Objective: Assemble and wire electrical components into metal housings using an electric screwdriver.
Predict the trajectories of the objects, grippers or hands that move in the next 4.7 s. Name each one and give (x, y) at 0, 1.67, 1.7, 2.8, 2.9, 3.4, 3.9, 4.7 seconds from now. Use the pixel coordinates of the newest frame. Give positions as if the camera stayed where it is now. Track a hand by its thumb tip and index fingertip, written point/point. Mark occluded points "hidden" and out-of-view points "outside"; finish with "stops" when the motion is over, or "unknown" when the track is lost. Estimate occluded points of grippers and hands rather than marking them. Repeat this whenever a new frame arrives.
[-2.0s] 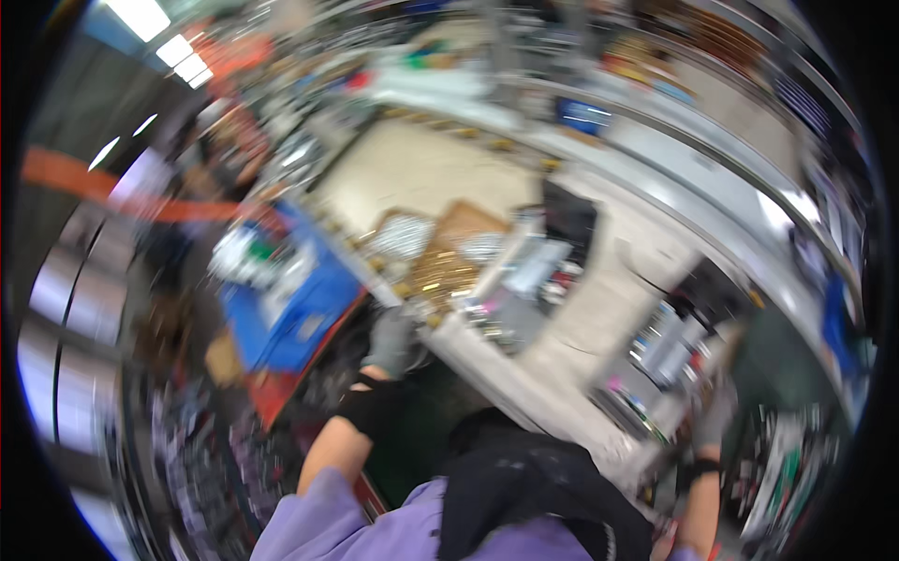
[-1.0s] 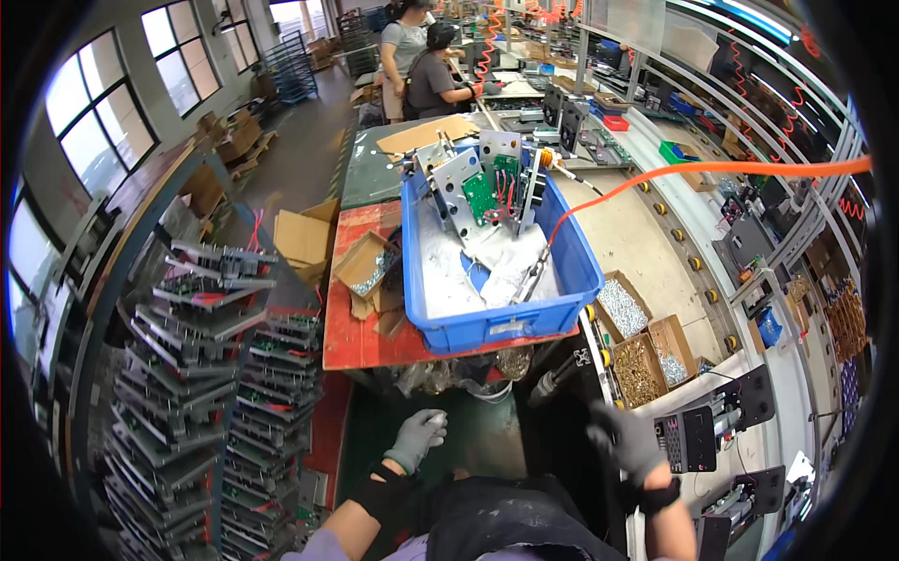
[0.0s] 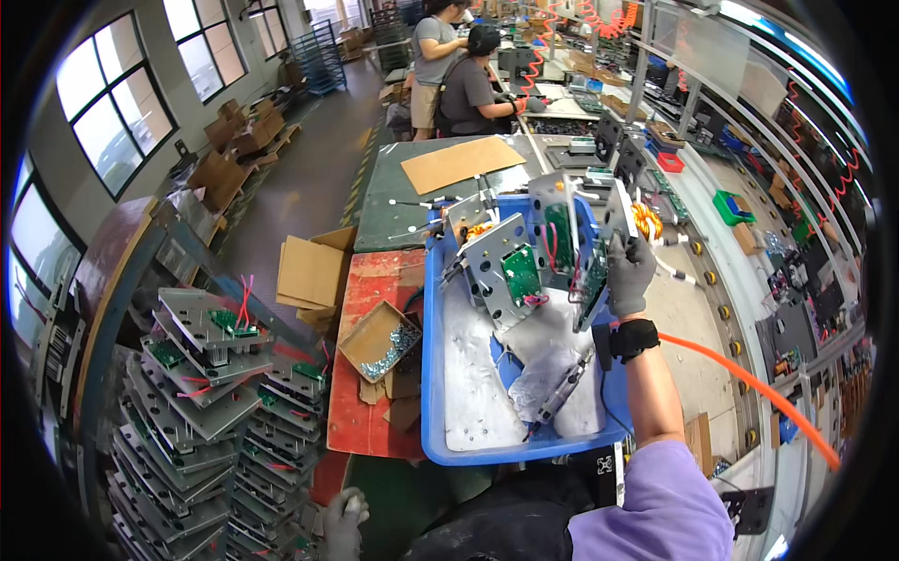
metal plate with green circuit board and copper coil: (607, 255) outside outside hidden hidden hidden hidden outside

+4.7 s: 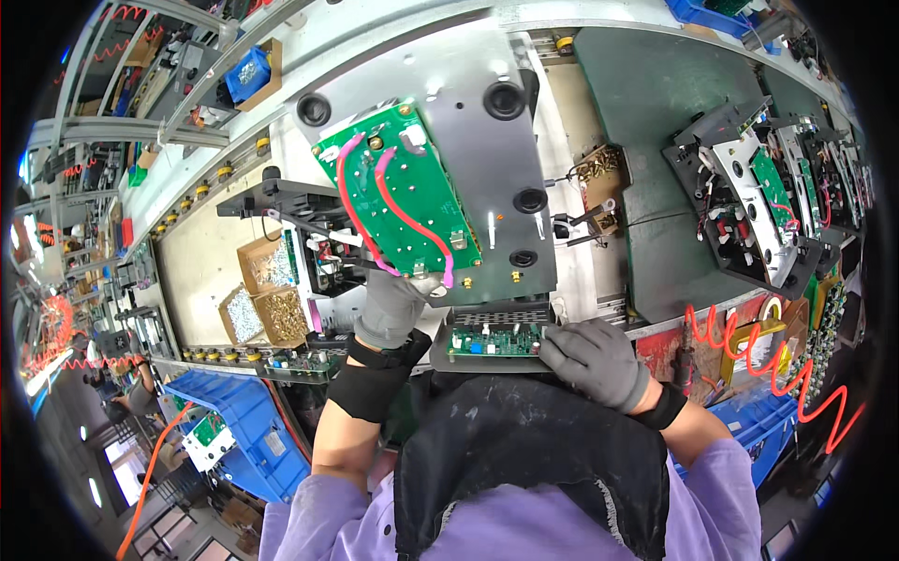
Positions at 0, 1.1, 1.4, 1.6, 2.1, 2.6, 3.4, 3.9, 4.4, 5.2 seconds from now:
metal plate with green circuit board and copper coil: (435, 168) (514, 191) (486, 199) (498, 210) (500, 207) (498, 209) (421, 220) (378, 231) stops
dark metal housing with electronics: (494, 273) (504, 330) (499, 276) (499, 259) (500, 225) (507, 223) (425, 235) (385, 244) (384, 255) (384, 255)
large off-white work pallet: (386, 231) (386, 231) (386, 231) (386, 231) (386, 231) (386, 231) (393, 225) (355, 240) (454, 234) (454, 234)
left hand: (442, 273)/(424, 235) (476, 299)/(460, 237) (477, 289)/(456, 243) (475, 283)/(460, 246) (473, 283)/(457, 254) (470, 276)/(465, 261) (393, 279)/(399, 272) (354, 292)/(359, 279) (357, 294)/(366, 282) (362, 287)/(375, 277)
right hand: (559, 362)/(545, 344) (572, 375)/(552, 360) (569, 371)/(551, 359) (567, 367)/(551, 348) (510, 69)/(501, 39) (515, 71)/(498, 59) (599, 262)/(596, 247) (579, 238)/(575, 228) (467, 287)/(457, 276) (451, 295)/(437, 286)

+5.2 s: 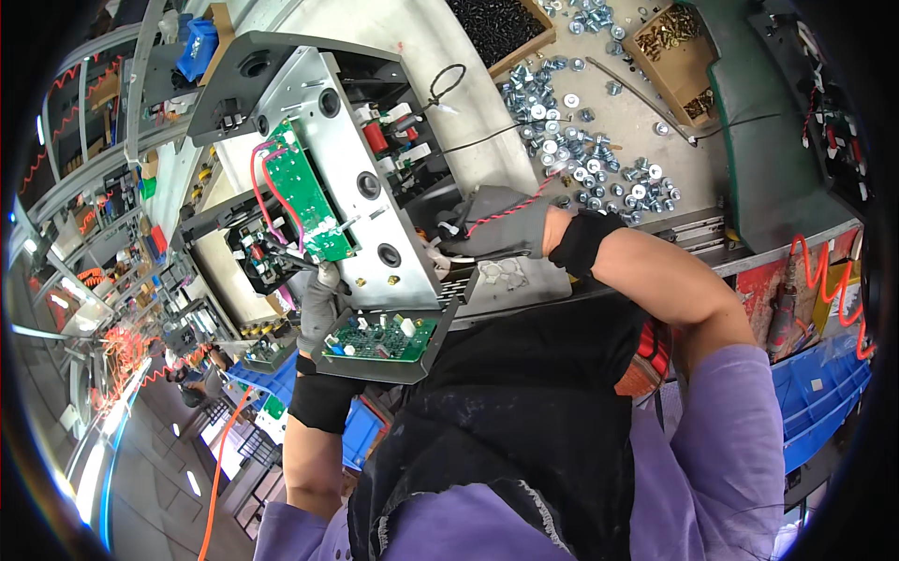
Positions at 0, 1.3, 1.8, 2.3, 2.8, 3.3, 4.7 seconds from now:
metal plate with green circuit board and copper coil: (341, 182) (341, 209) (342, 221) (338, 207) stops
right hand: (468, 239)/(448, 229) (453, 241)/(451, 231) (452, 240)/(441, 233) (428, 235)/(437, 219) (432, 237)/(437, 221) (443, 232)/(449, 224) (446, 228)/(448, 220)

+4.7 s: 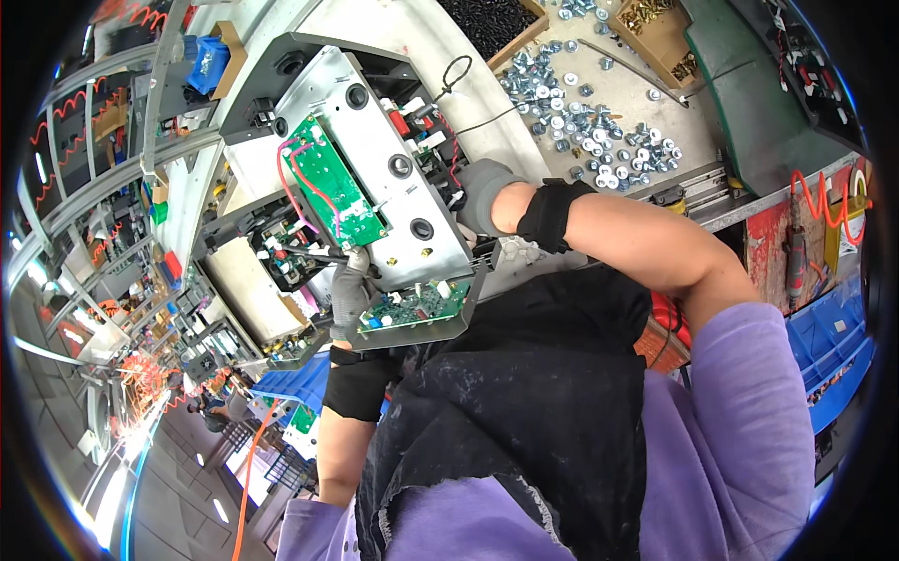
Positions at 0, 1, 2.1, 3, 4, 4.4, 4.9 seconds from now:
metal plate with green circuit board and copper coil: (372, 175) (368, 171) (371, 140) (422, 51) stops
metal plate with green circuit board and copper coil: (303, 429) (303, 429) (303, 429) (303, 429) (303, 429) (303, 429) (303, 409)
dark metal housing with electronics: (393, 189) (362, 188) (340, 164) (272, 266) stops
dark metal housing with electronics: (274, 269) (274, 269) (274, 269) (297, 243) (343, 226) (375, 148) (339, 223)
large off-white work pallet: (471, 126) (471, 126) (432, 143) (405, 158) (434, 99) (466, 95) (466, 95)
left hand: (355, 244)/(381, 239) (445, 283)/(422, 262) (427, 222)/(410, 209) (371, 309)/(356, 288) (411, 308)/(388, 283) (316, 408)/(308, 387) (285, 408)/(285, 407)
right hand: (468, 209)/(468, 202) (411, 53)/(403, 48) (619, 81)/(606, 70) (428, 306)/(417, 277) (465, 209)/(467, 207) (507, 144)/(495, 95) (488, 318)/(499, 291)

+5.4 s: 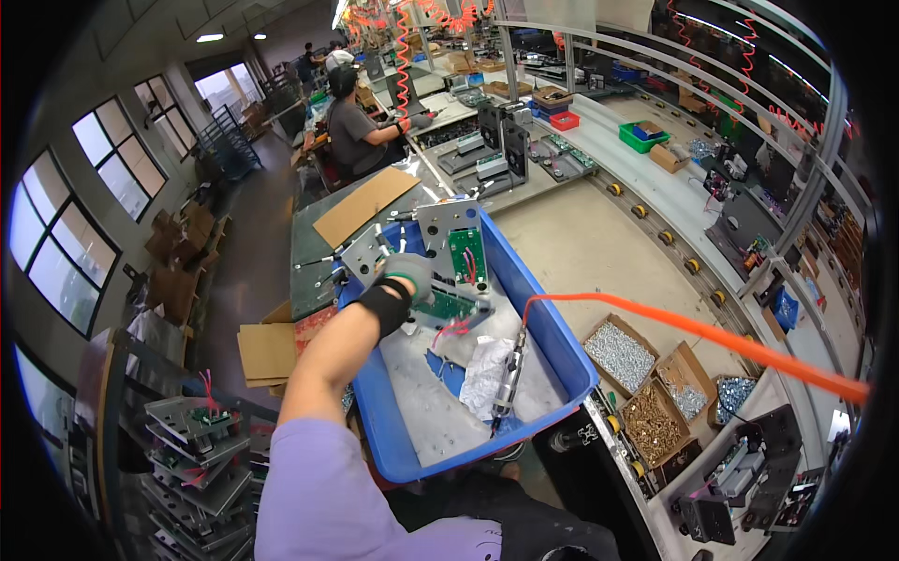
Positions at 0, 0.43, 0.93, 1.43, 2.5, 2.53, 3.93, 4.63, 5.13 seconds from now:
metal plate with green circuit board and copper coil: (438, 299) (452, 352) (730, 560) (817, 447) (833, 395) (831, 396) (816, 400) (789, 434) (751, 486)
dark metal housing with electronics: (735, 477) (735, 477) (735, 477) (735, 477) (735, 477) (735, 477) (735, 477) (705, 506) (701, 513)
left hand: (429, 299)/(418, 279) (373, 397)/(380, 365) outside/(662, 554) (787, 481)/(779, 460) (814, 395)/(809, 385) (814, 397)/(810, 388) (799, 370)/(791, 382) (777, 435)/(768, 438) (734, 491)/(734, 488)
right hand: (702, 552)/(703, 551) (708, 541)/(720, 521) unknown

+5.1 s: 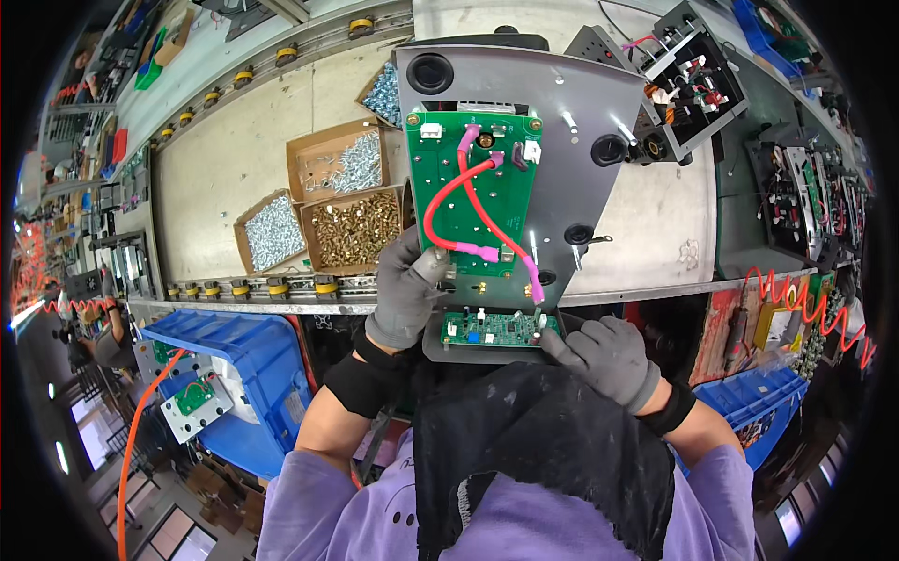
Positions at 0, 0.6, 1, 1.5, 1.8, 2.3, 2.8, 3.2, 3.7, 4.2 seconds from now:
metal plate with green circuit board and copper coil: (508, 175) (494, 183) (494, 179) (489, 176) (476, 181) (466, 179) (455, 179) (432, 184) stops
dark metal housing with electronics: (497, 252) (490, 223) (490, 195) (484, 182) (476, 188) (466, 190) (477, 199) stops
left hand: (446, 254)/(457, 231) (445, 228)/(458, 225) (447, 225)/(459, 226) (443, 211)/(458, 222) (436, 216)/(446, 225) (416, 203)/(437, 211) (406, 207)/(424, 208) (395, 215)/(407, 209) (386, 216)/(400, 206) (394, 213)/(409, 209)
right hand: (567, 352)/(544, 330) (568, 352)/(545, 328) (571, 101)/(576, 63) (519, 42)/(527, 40) (513, 49)/(522, 45) (572, 85)/(566, 67) (568, 268)/(564, 245) (525, 259)/(516, 251) (527, 267)/(516, 263) (522, 268)/(510, 265)

